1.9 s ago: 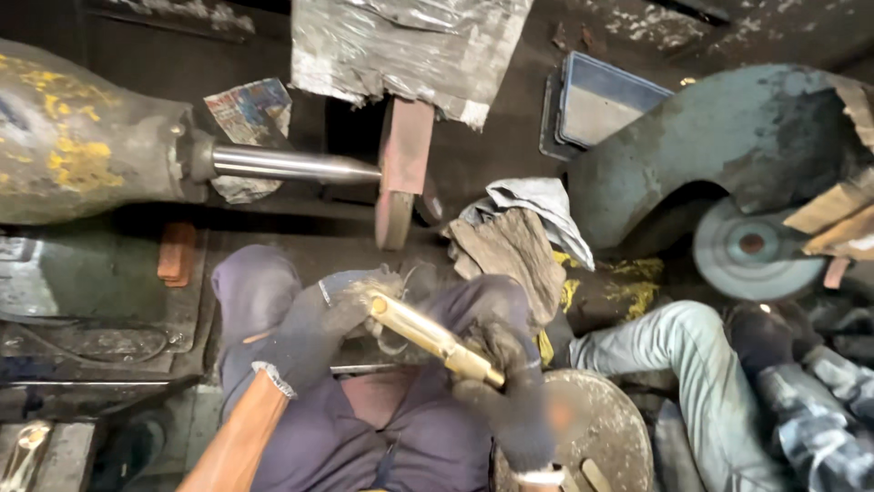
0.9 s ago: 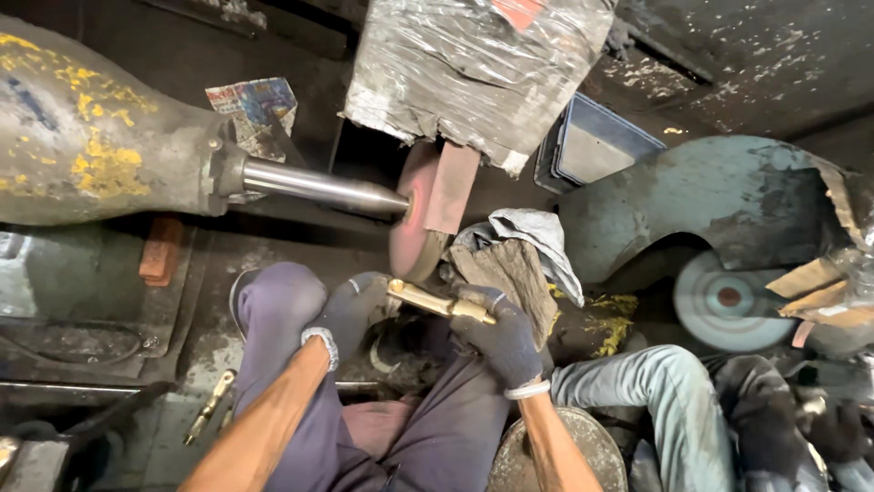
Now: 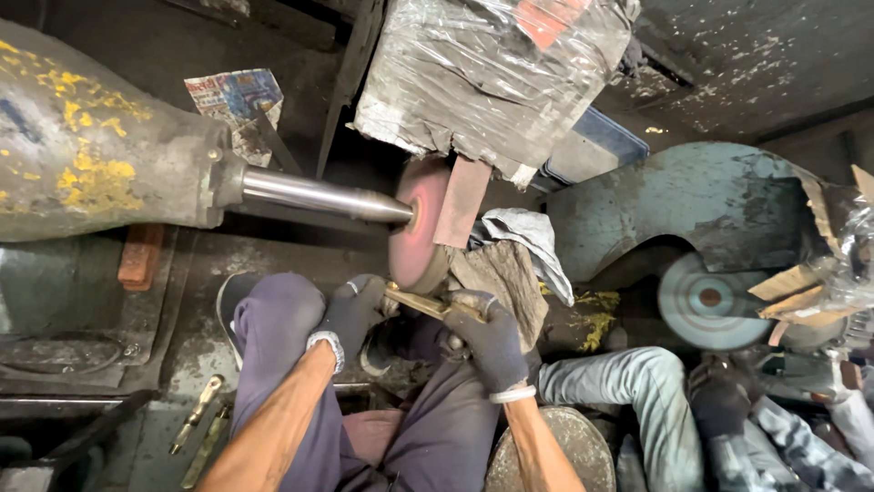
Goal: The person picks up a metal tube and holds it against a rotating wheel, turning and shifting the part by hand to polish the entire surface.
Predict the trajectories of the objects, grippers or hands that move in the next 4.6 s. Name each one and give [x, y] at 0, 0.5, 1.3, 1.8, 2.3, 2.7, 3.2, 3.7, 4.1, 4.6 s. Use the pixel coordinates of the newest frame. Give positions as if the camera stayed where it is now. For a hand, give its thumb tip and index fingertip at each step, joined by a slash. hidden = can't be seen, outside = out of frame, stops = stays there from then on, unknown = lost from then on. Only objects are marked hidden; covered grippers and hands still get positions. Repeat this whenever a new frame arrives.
shiny brass handle: [429, 305] [415, 303] [500, 436] [401, 323] [394, 299] [394, 290] [401, 297] [436, 350] [439, 341] [420, 303]
reddish-brown polishing compound block: [561, 463] [561, 463] [561, 463] [552, 458] [488, 376] [409, 311] [487, 327] [547, 426] [542, 444] [542, 444]
small grey rag: [384, 312] [378, 311] [458, 397] [369, 330] [359, 293] [366, 292] [371, 306] [399, 349] [393, 344] [382, 315]
left hand: [380, 282]/[392, 290] [373, 279]/[381, 293] [454, 395]/[475, 384] [373, 320]/[365, 312] [354, 284]/[363, 276] [358, 279]/[369, 264] [364, 282]/[375, 266] [390, 322]/[411, 312] [391, 305]/[414, 311] [373, 275]/[389, 287]
right hand: [451, 312]/[450, 298] [444, 308]/[442, 306] [454, 451]/[468, 402] [548, 455]/[552, 443] [478, 401]/[492, 349] [396, 324]/[395, 303] [476, 346]/[477, 334] [536, 423]/[566, 405] [483, 371]/[498, 340] [464, 328]/[466, 312]

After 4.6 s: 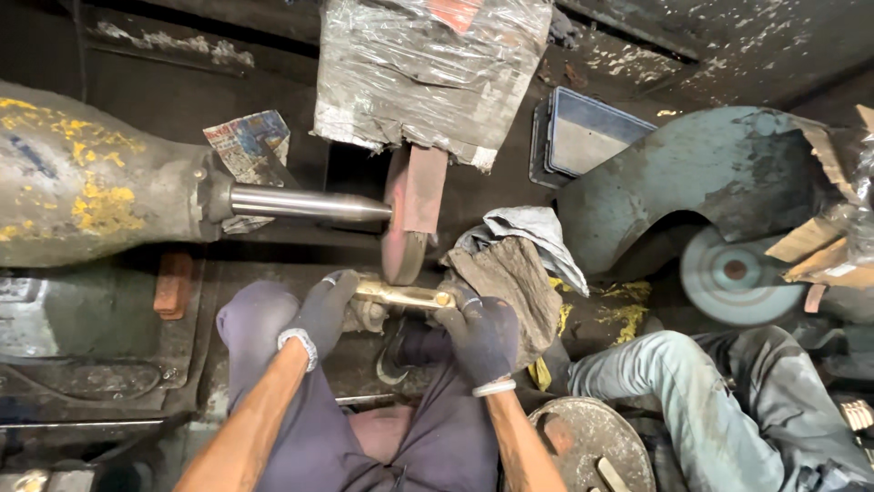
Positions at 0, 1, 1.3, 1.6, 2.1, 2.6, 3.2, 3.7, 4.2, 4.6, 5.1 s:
shiny brass handle: [399, 295] [388, 293] [386, 290] [390, 291] [386, 289] [385, 286] [374, 349] [369, 306] [376, 292] stops
small grey rag: [366, 312] [359, 306] [359, 306] [365, 307] [363, 306] [362, 304] [327, 328] [335, 311] [354, 298] [356, 297] [354, 305]
left hand: [352, 273]/[371, 285] [338, 266]/[364, 278] [337, 265]/[350, 278] [343, 266]/[353, 275] [340, 260]/[349, 277] [341, 258]/[351, 279] [308, 347]/[328, 314] [320, 313]/[333, 288] [343, 288]/[350, 270] [341, 285]/[336, 266] [334, 286]/[332, 273]
right hand: [441, 313]/[444, 298] [433, 313]/[427, 302] [433, 315]/[427, 305] [434, 310]/[433, 301] [432, 310]/[427, 300] [428, 307]/[423, 299] [437, 368]/[439, 331] [406, 313]/[395, 296] [410, 301]/[400, 289] [409, 297]/[398, 285] [405, 293]/[393, 287]

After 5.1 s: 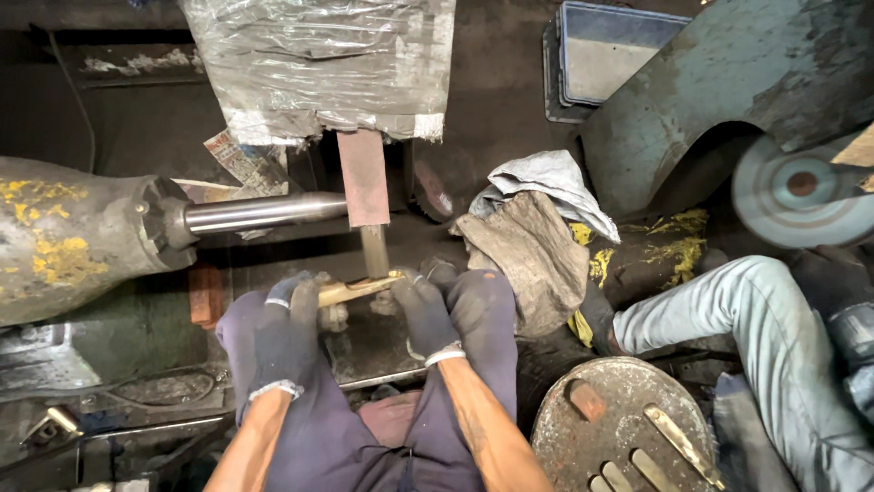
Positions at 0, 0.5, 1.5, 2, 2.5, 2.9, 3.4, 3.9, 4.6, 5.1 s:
shiny brass handle: [355, 288] [343, 292] [417, 383] [401, 444] [403, 337] [399, 315] [379, 311] [367, 434] [376, 336] [389, 314]
small grey rag: [332, 309] [323, 317] [388, 385] [370, 364] [371, 321] [367, 328] [362, 338] [355, 352] hidden hidden
left hand: [305, 294]/[305, 280] [299, 289]/[295, 282] [381, 454]/[378, 396] [364, 371]/[397, 346] [362, 294]/[382, 294] [367, 288]/[382, 279] [359, 282]/[377, 281] [349, 366]/[379, 340] [369, 292]/[386, 296] [380, 284]/[390, 280]
right hand: [395, 283]/[383, 279] [388, 280]/[377, 282] [408, 426]/[392, 384] outside/[376, 457] [405, 358]/[394, 356] [398, 332]/[387, 331] [371, 312]/[350, 321] [362, 489]/[341, 450] [363, 335]/[341, 337] [372, 307]/[348, 309]

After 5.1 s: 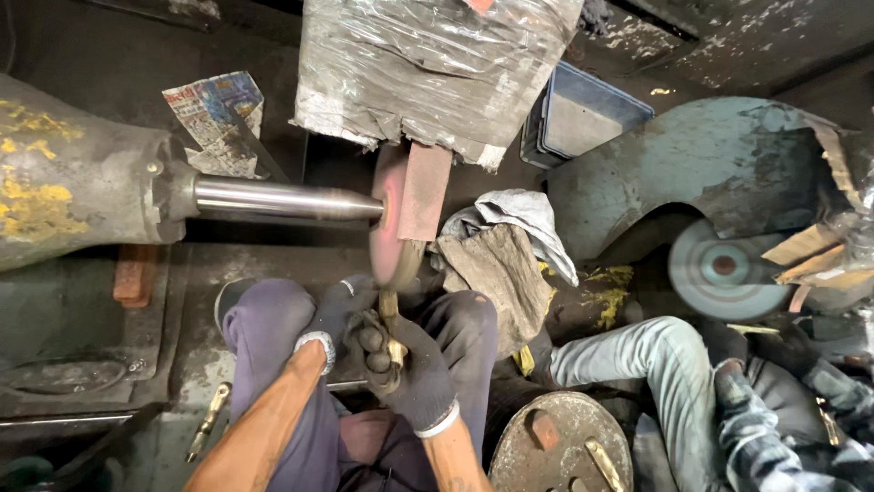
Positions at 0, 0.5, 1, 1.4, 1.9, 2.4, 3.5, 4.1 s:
shiny brass handle: [392, 325] [387, 319] outside [430, 421] [395, 307] [409, 305] [398, 300] [384, 294]
small grey rag: hidden hidden [399, 411] [353, 386] [335, 320] [358, 319] [362, 318] [348, 313]
left hand: [373, 290]/[380, 287] [370, 299]/[376, 301] [407, 411]/[434, 393] [356, 403]/[375, 370] [328, 303]/[345, 301] [348, 296]/[359, 315] [348, 287]/[355, 299] [332, 283]/[338, 295]
right hand: [398, 320]/[373, 318] [359, 356]/[356, 338] outside [473, 481]/[472, 410] [425, 320]/[425, 292] [447, 312]/[440, 298] [444, 288]/[436, 283] [429, 281]/[420, 281]

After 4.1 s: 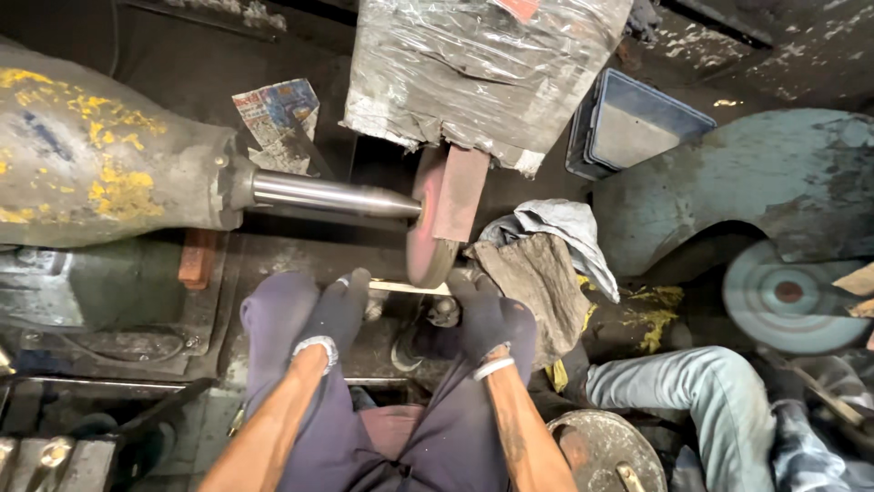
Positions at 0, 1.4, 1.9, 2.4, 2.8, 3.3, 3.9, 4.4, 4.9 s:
shiny brass handle: [410, 287] [401, 287] [400, 290] [415, 440] [364, 421] [315, 460] [400, 299] [404, 297] [330, 393]
small grey rag: [374, 303] [363, 294] [364, 305] [423, 343] [318, 456] [241, 392] [357, 316] [366, 310] hidden
left hand: [360, 273]/[366, 286] [345, 275]/[364, 278] [351, 273]/[362, 300] [408, 346]/[428, 361] [323, 479]/[329, 455] [214, 413]/[240, 402] [353, 290]/[369, 289] [356, 288]/[368, 287] [322, 386]/[345, 380]
right hand: [455, 277]/[446, 276] [442, 289]/[439, 279] [433, 297]/[425, 290] outside/[379, 458] outside/[350, 439] outside/[336, 473] [444, 314]/[441, 288] [435, 316]/[440, 286] [373, 405]/[370, 389]

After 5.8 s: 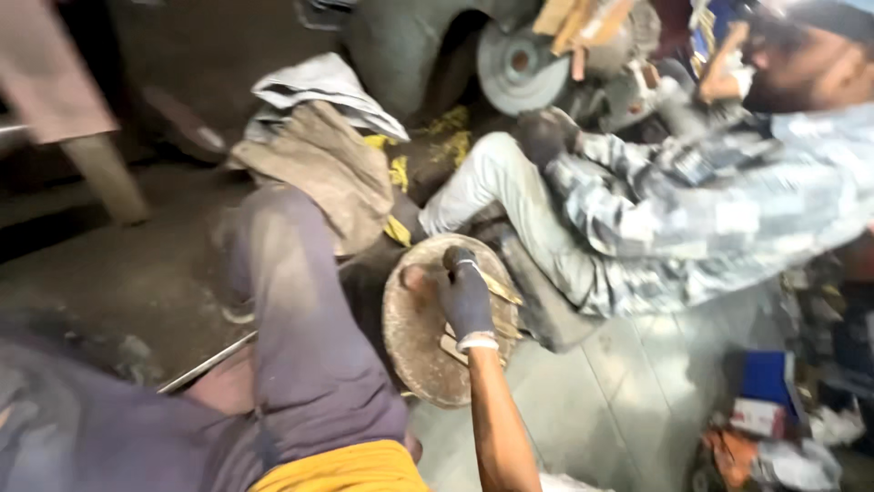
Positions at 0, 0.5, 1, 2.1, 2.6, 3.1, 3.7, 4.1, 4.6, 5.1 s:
dull brass handle: [455, 350] [455, 350] [474, 373] [232, 262] [185, 217] [180, 214] [177, 212] [253, 256] [156, 322] [105, 230]
left hand: [322, 248]/[313, 227] [326, 208]/[315, 197] [308, 211]/[303, 202] [136, 305]/[173, 274] [137, 262]/[168, 243] [136, 257]/[167, 251] [122, 253]/[152, 233] [232, 338]/[236, 301] [72, 333]/[77, 284] [24, 236]/[14, 195]
right hand: [443, 272]/[447, 252] [452, 353]/[459, 338] [441, 366]/[441, 361] [285, 258]/[280, 216] [207, 188]/[202, 148] [196, 168]/[197, 149] [200, 181]/[193, 142] [190, 336]/[196, 266] [219, 336]/[216, 278] [180, 252]/[173, 219]

